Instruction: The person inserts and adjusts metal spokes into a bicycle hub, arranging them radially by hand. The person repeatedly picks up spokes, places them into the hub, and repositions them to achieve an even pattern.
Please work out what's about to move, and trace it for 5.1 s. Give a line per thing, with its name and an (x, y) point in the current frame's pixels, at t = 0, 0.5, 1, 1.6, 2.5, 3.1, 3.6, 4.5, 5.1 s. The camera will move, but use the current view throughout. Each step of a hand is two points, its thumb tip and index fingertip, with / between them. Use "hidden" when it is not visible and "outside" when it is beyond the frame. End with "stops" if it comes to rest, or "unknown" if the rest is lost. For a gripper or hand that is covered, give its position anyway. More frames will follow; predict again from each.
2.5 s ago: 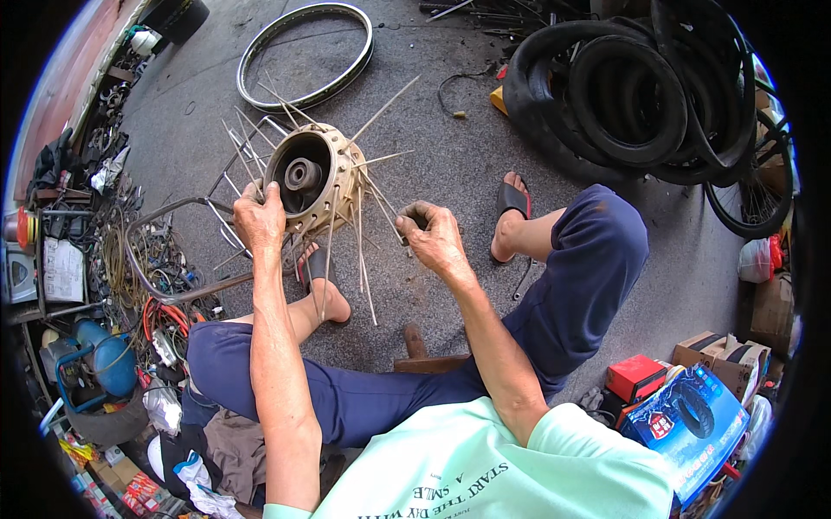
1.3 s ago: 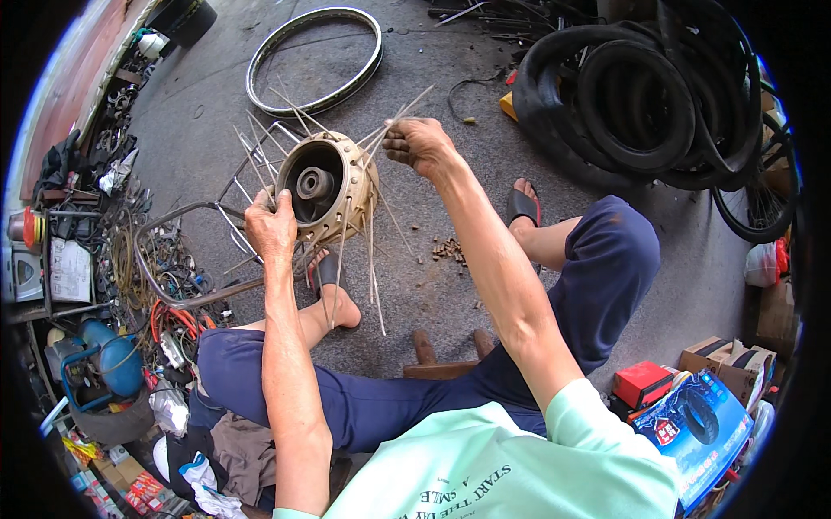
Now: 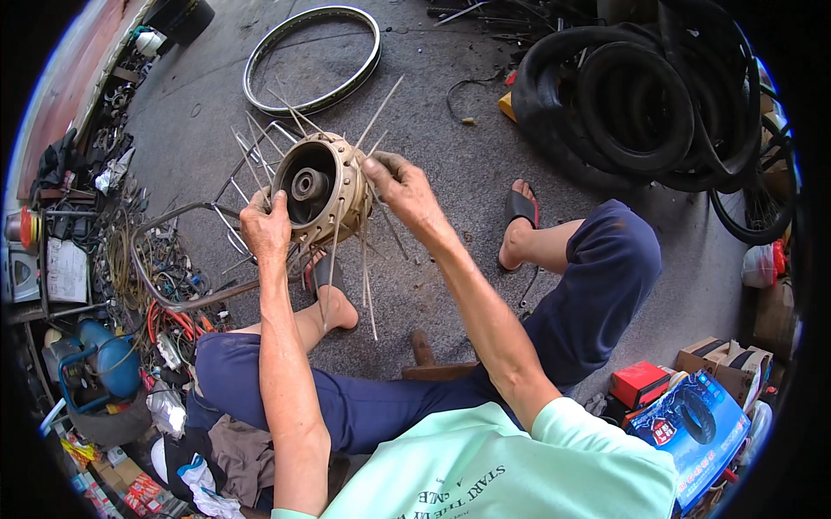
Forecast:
beige wheel hub with metal spokes: (323, 187) (335, 195) (321, 203) (314, 210) (311, 212) (314, 209) (321, 203) stops
right hand: (361, 169)/(374, 158) (342, 231)/(381, 177) (393, 142)/(390, 142) (365, 171)/(373, 137) (404, 152)/(394, 145) (394, 165)/(393, 130) (394, 164)/(386, 152) (347, 127)/(343, 130) (372, 165)/(380, 159)

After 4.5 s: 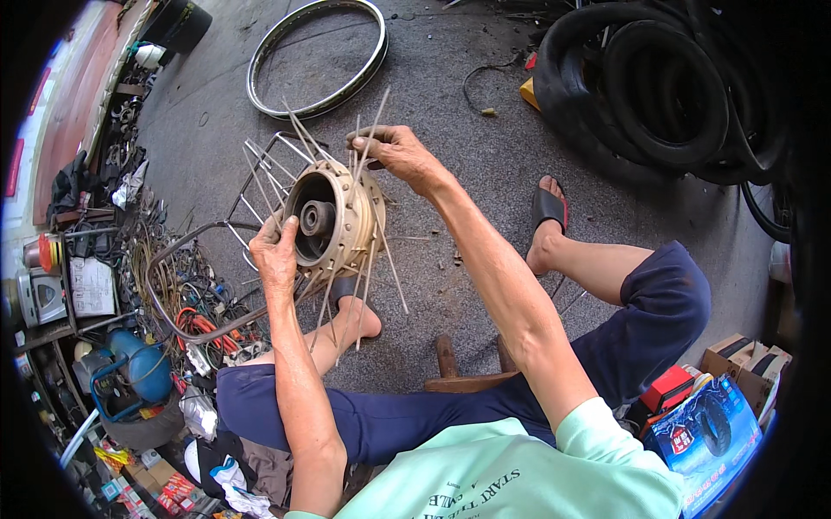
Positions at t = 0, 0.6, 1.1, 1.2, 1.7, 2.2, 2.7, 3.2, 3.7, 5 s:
right hand: (350, 141)/(348, 140) (381, 181)/(391, 170) (372, 270)/(388, 227) (370, 268)/(381, 236) (356, 270)/(360, 269) (395, 259)/(381, 262) (405, 279)/(401, 272) (409, 280)/(413, 271) (401, 233)/(393, 231) (380, 289)/(383, 274)

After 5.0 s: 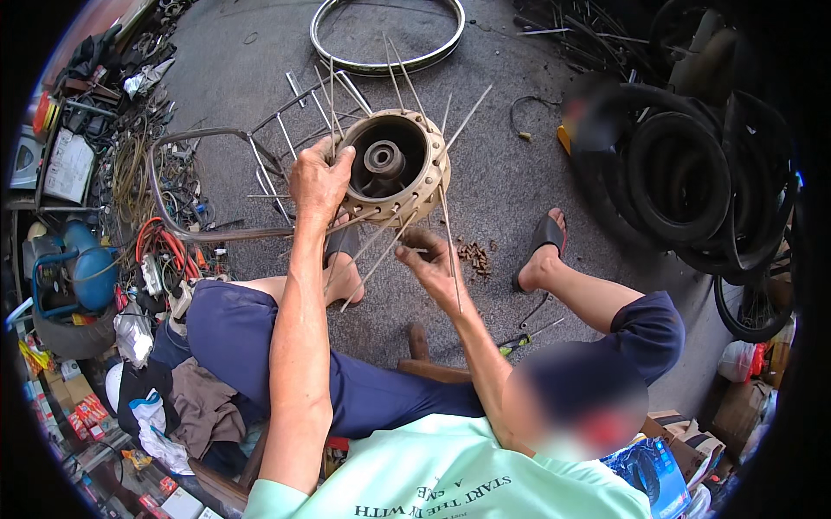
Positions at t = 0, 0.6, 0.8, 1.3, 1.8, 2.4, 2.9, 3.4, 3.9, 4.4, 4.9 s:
beige wheel hub with metal spokes: (392, 167) (393, 168) (393, 168) (393, 167) (395, 168) (391, 168) (390, 166) (383, 167) (382, 166) (379, 166) (373, 165)
right hand: (397, 249)/(399, 238) (364, 254)/(354, 258) (356, 253)/(349, 256) (355, 271)/(364, 264) (360, 287)/(381, 246) (341, 297)/(332, 307) (346, 313)/(341, 319) (440, 310)/(436, 329) (480, 138)/(473, 150) (439, 193)/(430, 196) (432, 191)/(412, 197)

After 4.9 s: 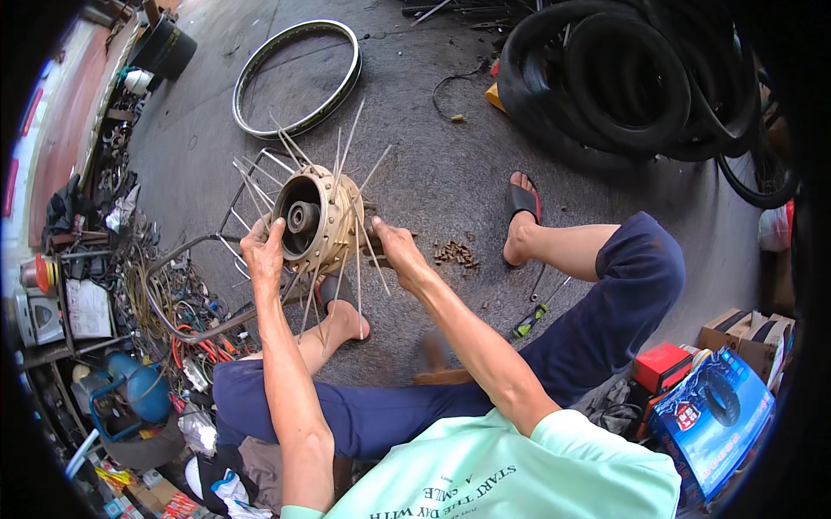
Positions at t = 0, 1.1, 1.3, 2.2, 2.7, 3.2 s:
right hand: (374, 218)/(364, 229) (358, 172)/(351, 174) (370, 173)/(363, 174) (369, 165)/(366, 170) (341, 167)/(340, 176) (350, 150)/(341, 158)

